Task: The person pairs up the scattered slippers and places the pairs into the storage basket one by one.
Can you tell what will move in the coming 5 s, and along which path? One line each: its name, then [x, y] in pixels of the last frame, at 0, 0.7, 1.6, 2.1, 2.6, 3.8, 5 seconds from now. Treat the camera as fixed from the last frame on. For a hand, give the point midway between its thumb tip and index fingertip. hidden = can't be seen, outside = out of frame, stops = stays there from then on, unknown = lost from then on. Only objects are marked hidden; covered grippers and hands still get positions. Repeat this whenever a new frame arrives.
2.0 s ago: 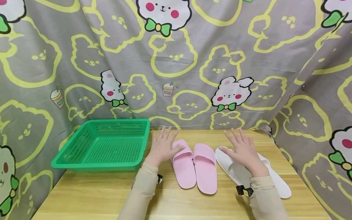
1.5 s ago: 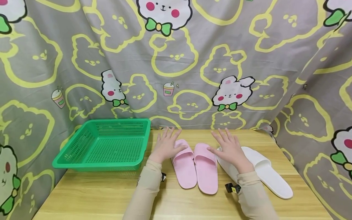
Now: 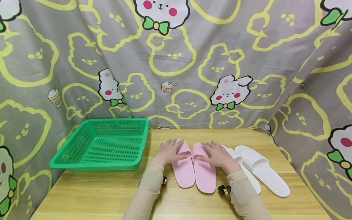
pink slipper: [183, 164] [183, 164] [182, 165] [181, 162] [179, 159] [178, 151] [176, 140]
pink slipper: [204, 167] [204, 167] [204, 168] [204, 165] [205, 162] [208, 155] [210, 147]
left hand: [186, 148] [184, 150] [182, 149] [181, 149] [180, 144] [175, 136] [168, 128]
right hand: [200, 151] [200, 151] [200, 151] [201, 149] [203, 146] [211, 139] [218, 134]

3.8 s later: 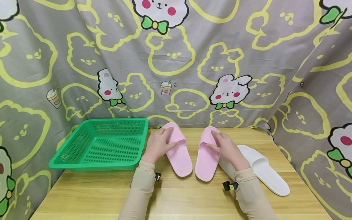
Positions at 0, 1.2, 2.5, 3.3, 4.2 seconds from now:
pink slipper: [178, 151] [176, 139] [177, 135] [178, 136] [179, 135]
pink slipper: [208, 155] [210, 146] [211, 140] stops
left hand: [175, 136] [167, 128] [165, 128] [167, 129] [168, 129]
right hand: [211, 138] [218, 134] stops

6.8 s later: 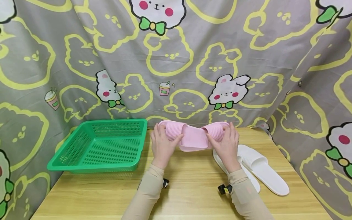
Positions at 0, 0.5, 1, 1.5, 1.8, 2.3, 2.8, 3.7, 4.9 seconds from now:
pink slipper: [185, 135] [186, 136] [188, 136] [189, 136] [190, 137] [191, 137] [194, 137] [195, 137] [198, 139]
left hand: [174, 131] [175, 132] [176, 131] [179, 132] [180, 133] [181, 134] [182, 137] [182, 138] [186, 141]
right hand: [216, 133] [217, 133] [217, 133] [218, 133] [219, 133] [221, 133] [223, 132] stops

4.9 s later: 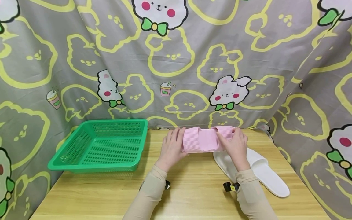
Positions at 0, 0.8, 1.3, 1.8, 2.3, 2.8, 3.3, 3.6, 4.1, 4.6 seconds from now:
left hand: [186, 142] [188, 143] [189, 143] [189, 143] [190, 143] [190, 143] [191, 144] stops

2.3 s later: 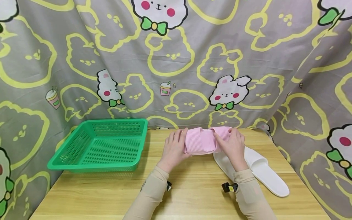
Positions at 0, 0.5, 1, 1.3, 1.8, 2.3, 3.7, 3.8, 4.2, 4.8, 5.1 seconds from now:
right hand: [223, 134] [222, 134] [223, 134] [224, 133] [222, 134] [222, 134] [221, 130] [221, 130] [219, 137] stops

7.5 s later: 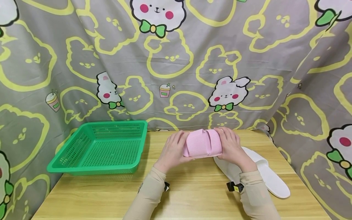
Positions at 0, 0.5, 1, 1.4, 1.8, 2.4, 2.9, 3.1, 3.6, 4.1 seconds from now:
left hand: [192, 147] [192, 147] [191, 145] [190, 144] [189, 143] [185, 141] [180, 138] [177, 137] [170, 135] [164, 139]

